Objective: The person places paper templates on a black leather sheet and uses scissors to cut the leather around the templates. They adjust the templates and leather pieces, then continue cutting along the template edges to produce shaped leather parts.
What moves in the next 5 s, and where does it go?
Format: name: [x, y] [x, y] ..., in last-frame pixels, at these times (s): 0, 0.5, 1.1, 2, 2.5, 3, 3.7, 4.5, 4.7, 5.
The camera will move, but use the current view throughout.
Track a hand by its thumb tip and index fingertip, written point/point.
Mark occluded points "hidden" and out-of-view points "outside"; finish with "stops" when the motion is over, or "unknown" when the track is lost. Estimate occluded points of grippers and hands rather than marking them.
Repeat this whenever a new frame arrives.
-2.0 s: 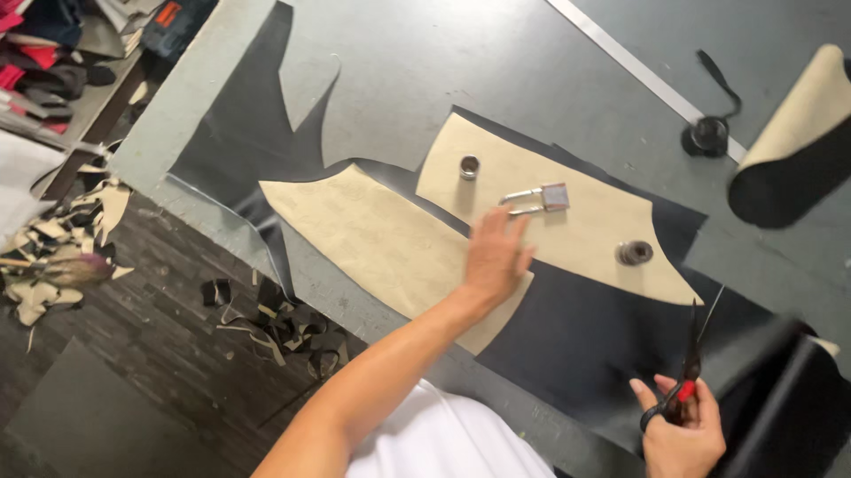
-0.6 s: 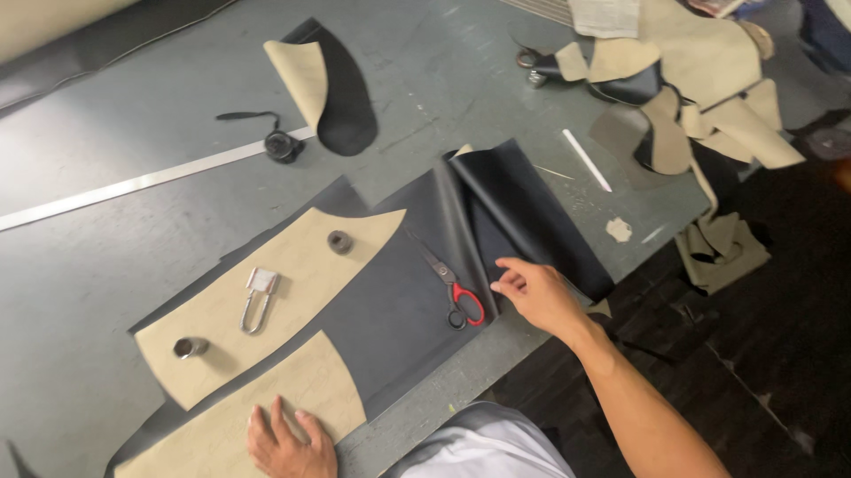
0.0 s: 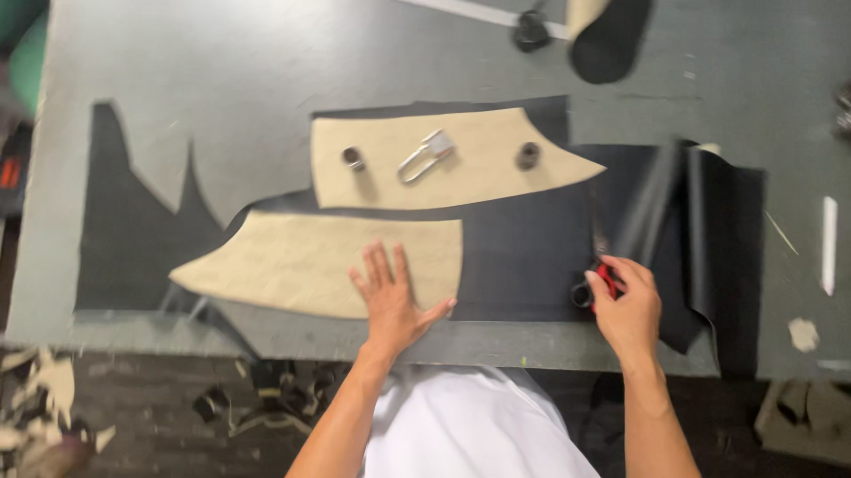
red and black scissors: [600, 259] [601, 256] [609, 261] [611, 271] [411, 313] [355, 293] [358, 292] [342, 264] [338, 253] [335, 246]
beige cut panel: [332, 263] [330, 266] [337, 266] [338, 288] [328, 291] stops
jagged black leather offcut: [133, 246] [133, 246] [133, 246] [133, 246] [130, 240] [122, 233] [122, 225] [115, 224] stops
left hand: [451, 302]/[393, 244] [400, 294]/[392, 263] [343, 270]/[335, 235] [349, 272]/[342, 242] [322, 217]/[315, 205] [317, 221]/[313, 208] [317, 223]/[313, 209] [316, 222]/[311, 209] [315, 222]/[311, 203] [316, 224]/[311, 202]
right hand: [592, 275]/[604, 258] [575, 280]/[596, 260] [539, 380]/[561, 368] [589, 308]/[621, 278] [400, 346]/[410, 328] [336, 337]/[353, 329] [340, 334]/[357, 327] [325, 300]/[340, 296] [320, 288]/[334, 288] [317, 283]/[332, 282]

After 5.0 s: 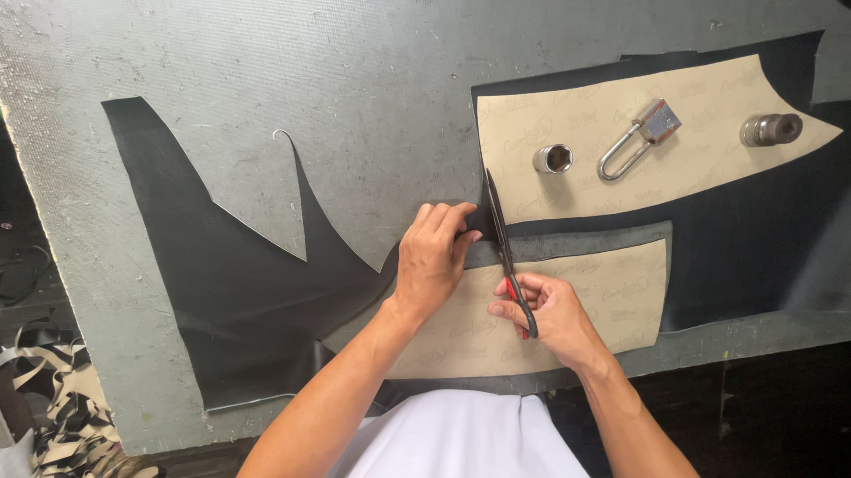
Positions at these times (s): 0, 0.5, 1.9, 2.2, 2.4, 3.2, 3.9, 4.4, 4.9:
red and black scissors: [507, 260] [504, 255] [485, 196] [485, 181] [498, 204] [615, 326] [575, 316] [630, 317] outside
beige pointed template: [641, 141] [641, 141] [641, 141] [641, 141] [641, 141] [636, 143] [619, 136] [611, 138] [687, 149]
jagged black leather offcut: [233, 299] [234, 299] [234, 298] [238, 294] [233, 292] [217, 265] stops
left hand: [477, 235]/[472, 209] [475, 235]/[471, 206] [456, 238]/[454, 210] [458, 237]/[451, 210] [423, 217]/[412, 192] [500, 142]/[487, 98] [494, 147]/[472, 78] [491, 155]/[468, 89] [697, 217]/[693, 185]
right hand: [490, 308]/[498, 299] [485, 300]/[493, 290] [461, 232]/[469, 237] [464, 206]/[470, 217] [480, 243]/[484, 247] [574, 348]/[570, 347] [543, 342]/[534, 339] [598, 347]/[595, 345] outside

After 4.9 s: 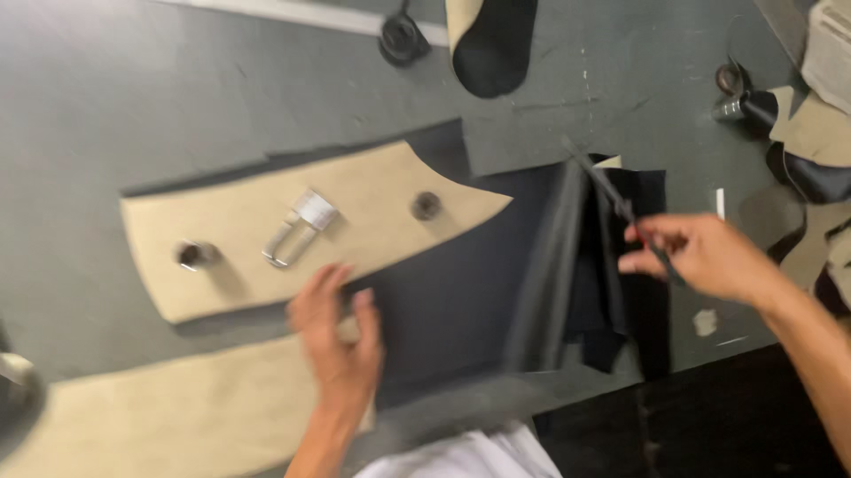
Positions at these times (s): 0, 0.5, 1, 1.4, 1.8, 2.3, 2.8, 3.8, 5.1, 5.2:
red and black scissors: [630, 218] [606, 121] [573, 126] [573, 130] [574, 136] [572, 153] [563, 170] [533, 201] [506, 212] [515, 210]
left hand: [364, 296]/[341, 268] [567, 240]/[543, 209] [552, 252]/[540, 226] [551, 253]/[540, 227] [552, 254]/[540, 228] [552, 253]/[540, 228] [553, 251]/[540, 227] [552, 250]/[538, 226] [553, 251]/[543, 232] [556, 254]/[550, 239]
right hand: [622, 273]/[632, 250] [653, 139]/[616, 121] [628, 120]/[593, 119] [629, 119]/[599, 117] [624, 136]/[595, 131] [621, 161]/[596, 153] [608, 189]/[590, 172] [578, 223]/[566, 202] [550, 235]/[536, 217] [557, 233]/[543, 215]

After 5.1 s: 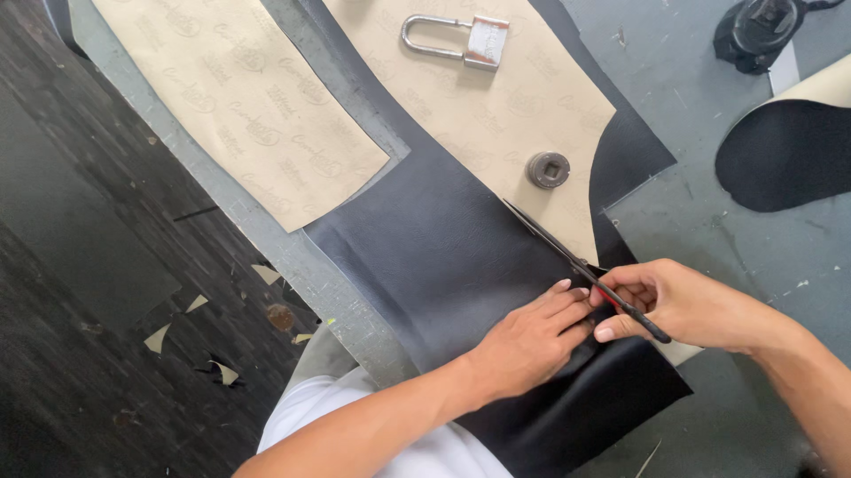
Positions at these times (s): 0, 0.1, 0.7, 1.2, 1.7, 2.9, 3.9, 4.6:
red and black scissors: [590, 276] [597, 285] [605, 305] [613, 305] [559, 251] [528, 221] [469, 181] [432, 147]
left hand: [569, 346]/[588, 327] [570, 351]/[584, 338] [613, 238]/[609, 238] [620, 254]/[632, 232] [506, 263]/[504, 247] [514, 283]/[512, 261] [480, 319]/[516, 294] [476, 334]/[519, 310]
right hand: [589, 336]/[599, 312] [595, 342]/[605, 318] [595, 357]/[605, 338] [585, 340]/[600, 318] [555, 306]/[574, 294] [517, 270]/[536, 259] [448, 231]/[475, 226] [415, 199]/[438, 192]

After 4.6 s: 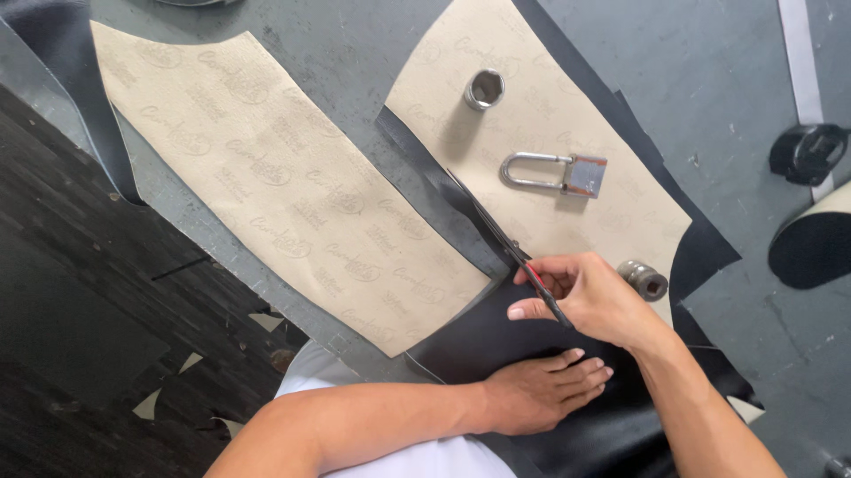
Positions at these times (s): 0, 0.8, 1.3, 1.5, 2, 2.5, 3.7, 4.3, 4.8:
red and black scissors: [519, 256] [497, 234] [484, 214] [478, 204] [470, 195] [591, 378] [666, 394] [664, 383] [661, 366]
black leather sheet: [512, 345] [512, 345] [512, 345] [512, 345] [512, 345] [561, 407] [579, 457] stops
left hand: [562, 412]/[599, 384] [569, 414]/[606, 385] [572, 413]/[609, 385] [571, 414]/[609, 386] [574, 414]/[609, 384] outside/[628, 453] [634, 311]/[659, 239] [637, 309]/[664, 243] [642, 273]/[662, 241]
right hand: [516, 314]/[528, 298] [492, 291]/[502, 275] [480, 271]/[490, 255] [474, 261]/[485, 246] [462, 253]/[482, 235] [582, 428]/[594, 410] [658, 446]/[652, 423] [650, 430]/[651, 411] [645, 415]/[648, 398]

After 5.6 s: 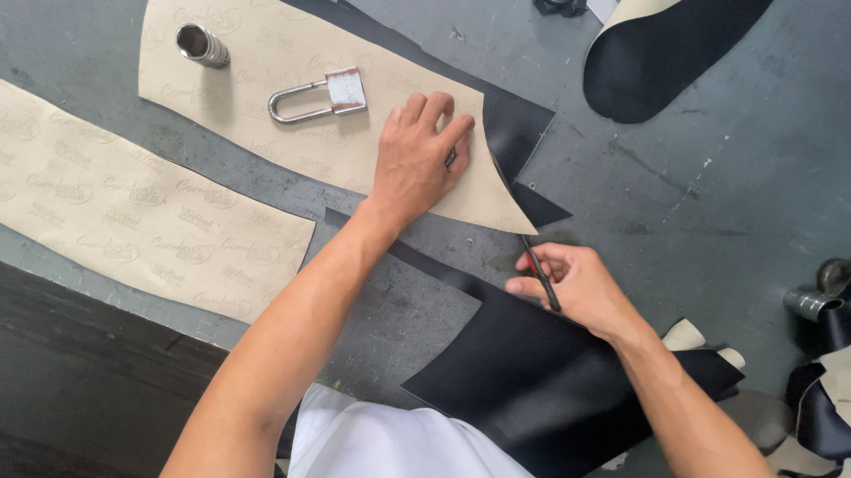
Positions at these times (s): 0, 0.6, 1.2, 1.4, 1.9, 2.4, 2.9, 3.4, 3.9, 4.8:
red and black scissors: [532, 258] [507, 250] [484, 244] [483, 245] [494, 248] [568, 134] [564, 131] [547, 122] [528, 112] [489, 94]
left hand: [461, 140]/[467, 124] [462, 143]/[471, 120] [459, 137]/[469, 114] [459, 137]/[469, 112] [463, 138]/[465, 118] [473, 142]/[451, 137] stops
right hand: [509, 288]/[519, 276] [480, 262]/[490, 254] [452, 235]/[461, 237] [448, 233]/[458, 236] [468, 229]/[474, 236] [578, 190]/[585, 168] [575, 187]/[586, 161] [550, 181]/[565, 155] [532, 171]/[548, 149] [500, 155]/[512, 133]

